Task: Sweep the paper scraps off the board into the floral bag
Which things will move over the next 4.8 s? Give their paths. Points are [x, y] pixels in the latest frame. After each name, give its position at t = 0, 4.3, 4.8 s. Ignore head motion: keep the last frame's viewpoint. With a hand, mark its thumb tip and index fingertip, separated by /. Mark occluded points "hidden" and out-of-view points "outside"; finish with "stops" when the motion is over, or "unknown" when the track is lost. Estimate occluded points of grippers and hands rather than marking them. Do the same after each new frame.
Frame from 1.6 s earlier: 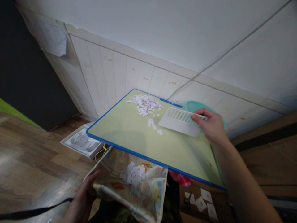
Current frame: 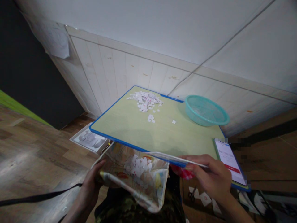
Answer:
white slotted plastic scraper: [174, 159] [172, 129] [174, 129]
right hand: [186, 161]/[183, 163] [177, 122]/[179, 125] [181, 127]/[182, 129]

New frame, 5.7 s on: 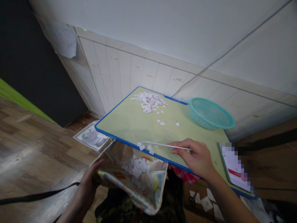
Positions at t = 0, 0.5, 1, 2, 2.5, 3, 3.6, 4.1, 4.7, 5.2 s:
white slotted plastic scraper: [164, 147] [173, 124] [178, 129] [178, 133] [179, 132] [181, 130] [176, 124] [172, 121] stops
right hand: [173, 147]/[170, 150] [180, 127]/[180, 128] [185, 130]/[186, 132] [185, 133]/[186, 134] [186, 132]/[186, 134] [186, 131]/[187, 133] [181, 123]/[182, 125] [176, 119]/[178, 121] [178, 115]/[180, 118] [177, 117]/[180, 120]

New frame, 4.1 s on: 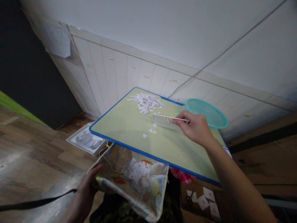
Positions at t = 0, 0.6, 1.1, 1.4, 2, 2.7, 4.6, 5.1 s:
white slotted plastic scraper: [169, 122] [171, 122] [171, 123] [166, 127] [165, 125] [173, 134] [167, 149] [173, 161]
right hand: [173, 120]/[175, 122] [174, 116]/[177, 119] [174, 118]/[177, 121] [170, 122]/[172, 125] [169, 120]/[171, 123] [179, 129]/[181, 132] [177, 150]/[173, 152] [184, 161]/[181, 163]

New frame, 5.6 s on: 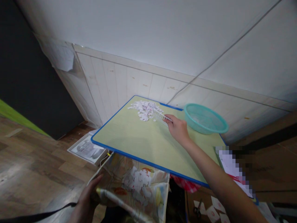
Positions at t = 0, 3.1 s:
white slotted plastic scraper: [162, 116] [184, 130]
right hand: [166, 118]/[164, 115] [190, 125]/[188, 123]

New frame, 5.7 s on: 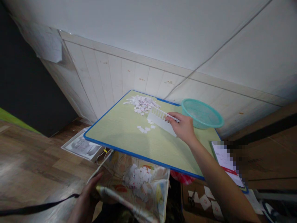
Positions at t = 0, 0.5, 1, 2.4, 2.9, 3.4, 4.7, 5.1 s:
white slotted plastic scraper: [163, 121] [161, 121] [160, 125] [164, 125] [178, 127] [177, 127] [178, 130] [174, 129]
floral fabric bag: [135, 186] [135, 187] [136, 187] [142, 187] [143, 189] hidden [142, 188] [142, 189]
right hand: [167, 118]/[164, 117] [167, 115]/[166, 114] [165, 121]/[164, 119] [169, 117]/[168, 116] [182, 118]/[181, 116] [181, 117]/[181, 117] [181, 119]/[180, 119] [178, 119]/[177, 118]

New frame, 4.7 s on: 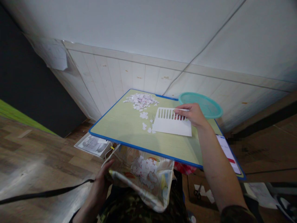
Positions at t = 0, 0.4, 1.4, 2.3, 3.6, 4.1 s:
white slotted plastic scraper: [173, 121] [169, 121] [168, 121] [165, 120] [163, 122] [168, 123]
right hand: [173, 111]/[174, 111] [171, 111]/[172, 111] [171, 111]/[172, 111] [169, 110]/[170, 110] [165, 112]/[166, 111] [170, 112]/[171, 112]

